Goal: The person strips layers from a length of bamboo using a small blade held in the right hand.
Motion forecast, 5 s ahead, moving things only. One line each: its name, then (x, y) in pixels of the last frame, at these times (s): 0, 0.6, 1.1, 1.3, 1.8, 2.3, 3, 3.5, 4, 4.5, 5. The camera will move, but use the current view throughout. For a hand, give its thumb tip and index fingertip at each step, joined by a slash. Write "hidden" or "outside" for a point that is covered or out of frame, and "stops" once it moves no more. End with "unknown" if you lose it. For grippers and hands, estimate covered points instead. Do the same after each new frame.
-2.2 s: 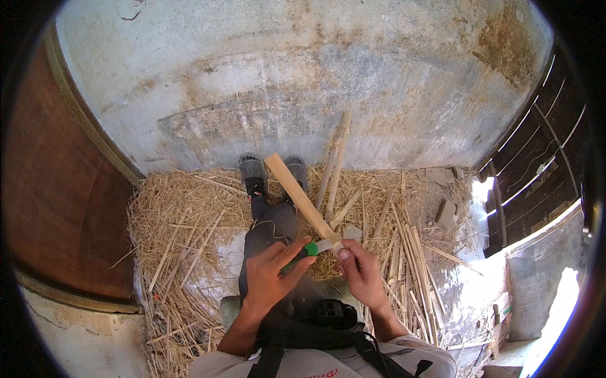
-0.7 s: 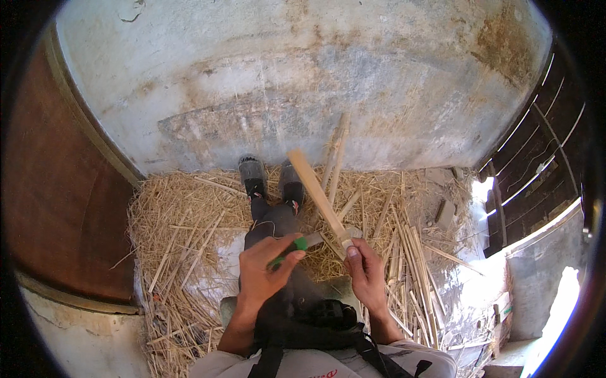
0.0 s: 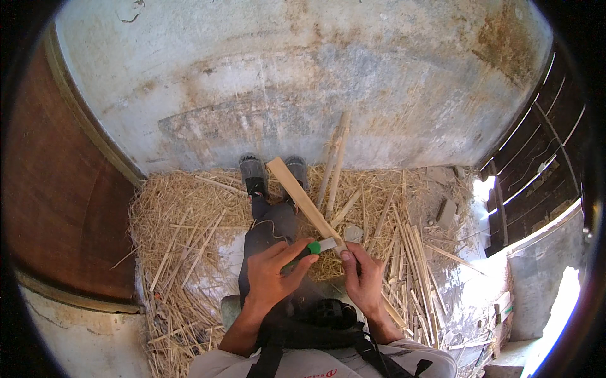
green utility knife: (312, 249) (309, 246) (275, 222) (310, 250) (314, 251) (304, 237) (309, 239) (215, 187) (314, 250) (281, 217) (273, 235)
long bamboo strip: (336, 242) (334, 245) (343, 245) (336, 246) (333, 246) (333, 251) (333, 248) (336, 257) (333, 244) (331, 260) (341, 245)
left hand: (312, 257)/(307, 239) (304, 248)/(298, 231) (278, 229)/(279, 224) (313, 254)/(310, 239) (315, 260)/(313, 239) (303, 245)/(298, 227) (310, 246)/(305, 228) (227, 191)/(217, 182) (315, 259)/(310, 241) (277, 219)/(270, 207) (281, 239)/(275, 230)
right hand: (345, 254)/(344, 247) (344, 260)/(340, 253) (351, 253)/(337, 256) (342, 250)/(327, 254) (339, 257)/(330, 260) (337, 265)/(329, 260) (338, 261)/(327, 260) (341, 268)/(329, 265) (336, 257)/(330, 258) (334, 272)/(327, 268) (342, 257)/(347, 243)

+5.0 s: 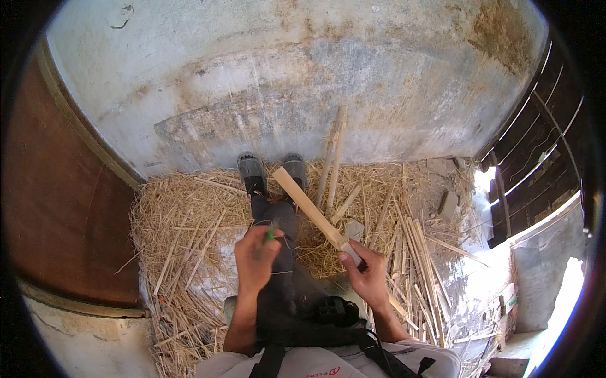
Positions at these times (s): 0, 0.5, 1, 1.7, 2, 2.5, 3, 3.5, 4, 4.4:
green utility knife: (270, 235) (312, 247) (212, 196) (272, 215) (272, 208) (283, 200) (287, 208) (282, 211) (307, 225) (307, 232)
long bamboo strip: (339, 243) (335, 239) (322, 267) (336, 231) (332, 222) (328, 210) (328, 219) (330, 227) (332, 228) (330, 233)
left hand: (277, 239)/(272, 230) (314, 256)/(309, 235) (216, 200)/(213, 194) (283, 216)/(283, 211) (282, 209)/(283, 206) (292, 202)/(293, 199) (309, 206)/(306, 202) (301, 214)/(291, 196) (309, 236)/(305, 210) (310, 240)/(307, 217)
right hand: (341, 255)/(345, 241) (336, 254)/(341, 240) (329, 277)/(329, 264) (337, 244)/(340, 228) (335, 233)/(336, 218) (330, 222)/(331, 207) (333, 233)/(333, 220) (336, 237)/(329, 223) (339, 240)/(332, 223) (341, 244)/(329, 233)

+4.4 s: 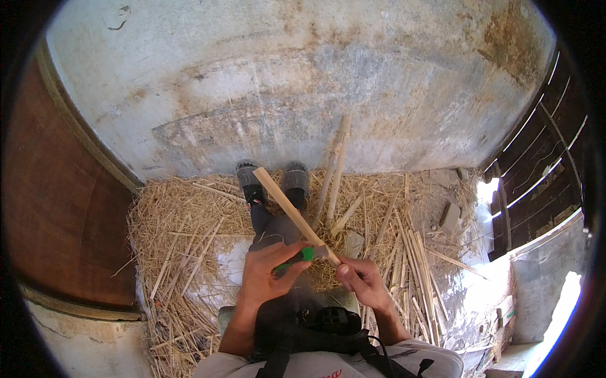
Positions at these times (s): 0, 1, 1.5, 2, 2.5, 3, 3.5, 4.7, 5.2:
green utility knife: (305, 255) (197, 201) (300, 258) (309, 269) (226, 224) (301, 270) (308, 265) (285, 258) (279, 253)
long bamboo strip: (329, 254) (330, 276) (336, 252) (334, 267) (323, 288) (332, 260) (334, 260) (347, 259) (350, 159)
left hand: (308, 264)/(306, 241) (209, 205)/(207, 200) (308, 267)/(303, 247) (312, 278)/(309, 256) (236, 228)/(226, 219) (304, 277)/(303, 257) (311, 273)/(306, 254) (296, 276)/(278, 256) (301, 254)/(288, 261)
right hand: (340, 267)/(329, 254) (340, 287)/(331, 286) (340, 272)/(342, 248) (344, 285)/(332, 272) (335, 301)/(329, 290) (338, 283)/(340, 256) (338, 285)/(343, 261) (335, 271)/(326, 253) (362, 249)/(357, 234)

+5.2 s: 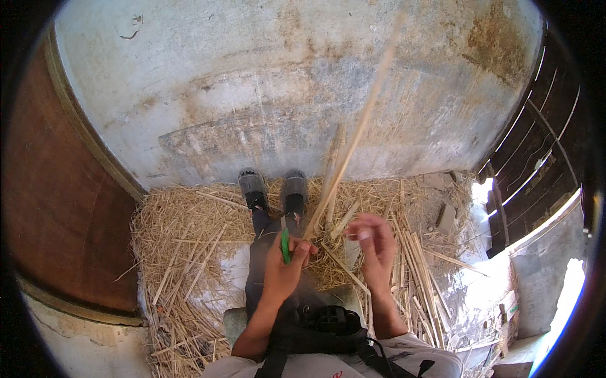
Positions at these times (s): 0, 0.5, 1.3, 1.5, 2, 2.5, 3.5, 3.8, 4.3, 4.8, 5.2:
green utility knife: (285, 242) (297, 250) (265, 226) (265, 228) (300, 257) (306, 261) (309, 256) (279, 234) (291, 247) (275, 234) (198, 193)
long bamboo strip: (347, 156) (347, 136) (257, 172) (256, 177) (255, 169) (252, 172) (260, 165) (260, 170) (253, 174) (252, 181) (245, 202)
left hand: (305, 242)/(293, 249) (317, 252)/(311, 250) (297, 232)/(280, 232) (292, 228)/(282, 230) (308, 264)/(297, 254) (315, 269)/(306, 252) (316, 263)/(306, 247) (294, 243)/(282, 232) (294, 255)/(286, 240) (277, 240)/(270, 229) (195, 191)/(193, 190)
right hand: (360, 233)/(356, 221) (321, 237)/(318, 229) (320, 258)/(305, 254) (322, 265)/(312, 255) (333, 268)/(329, 253) (338, 267)/(324, 272) (342, 273)/(329, 262) (343, 279)/(333, 270) (340, 280)/(330, 274) (341, 287)/(334, 273) (338, 293)/(334, 280)

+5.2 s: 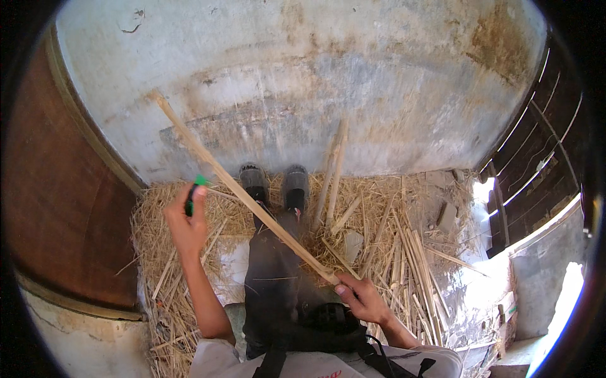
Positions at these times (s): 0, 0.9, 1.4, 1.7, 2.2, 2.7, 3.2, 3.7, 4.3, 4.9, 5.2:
green utility knife: (197, 188) (310, 257) (305, 252) (277, 228) (305, 260) (311, 261) (313, 261) (311, 259) (314, 262) stops
long bamboo strip: (244, 198) (254, 173) (257, 173) (258, 170) (286, 160) (261, 171) (257, 170) (257, 168) (260, 165) (261, 159) (257, 156)
left hand: (194, 186)/(192, 185) (311, 265)/(307, 249) (307, 260)/(302, 245) (277, 233)/(268, 221) (305, 266)/(301, 252) (311, 271)/(307, 256) (314, 271)/(308, 257) (312, 268)/(306, 252) (314, 271)/(310, 254) stops
right hand: (338, 290)/(334, 276) (340, 273)/(341, 257) (339, 274)/(337, 260) (341, 283)/(338, 268) (346, 271)/(334, 265) (340, 279)/(335, 267) (340, 275)/(339, 263) (341, 275)/(340, 262) (342, 280)/(334, 268) (343, 281)/(325, 275) (342, 281)/(326, 280)

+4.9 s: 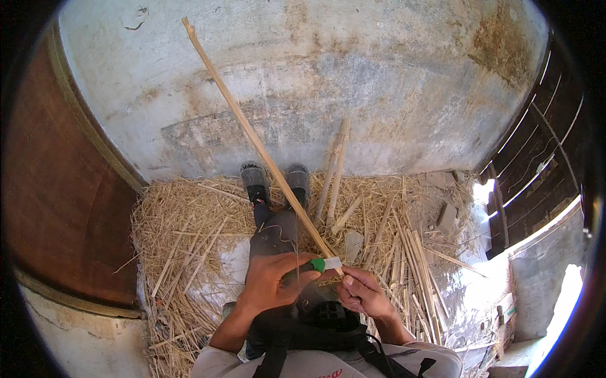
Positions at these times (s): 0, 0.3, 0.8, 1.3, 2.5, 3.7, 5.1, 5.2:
green utility knife: (315, 265) (314, 263) (309, 257) (308, 257) (310, 238) (264, 207) (320, 247) (322, 249)
long bamboo strip: (265, 156) (261, 153) (264, 149) (266, 156) (280, 159) (293, 164) (285, 162) (279, 162)
left hand: (315, 274)/(313, 257) (315, 273)/(313, 254) (307, 262)/(304, 244) (307, 265)/(305, 249) (310, 246)/(307, 230) (266, 215)/(261, 197) (319, 257)/(315, 240) (321, 259)/(317, 241)
right hand: (345, 279)/(327, 273) (344, 279)/(328, 278) (343, 283)/(333, 275) (341, 284)/(336, 266) (348, 284)/(343, 264) (349, 270)/(351, 256) (348, 265)/(351, 250) (347, 267)/(350, 251)

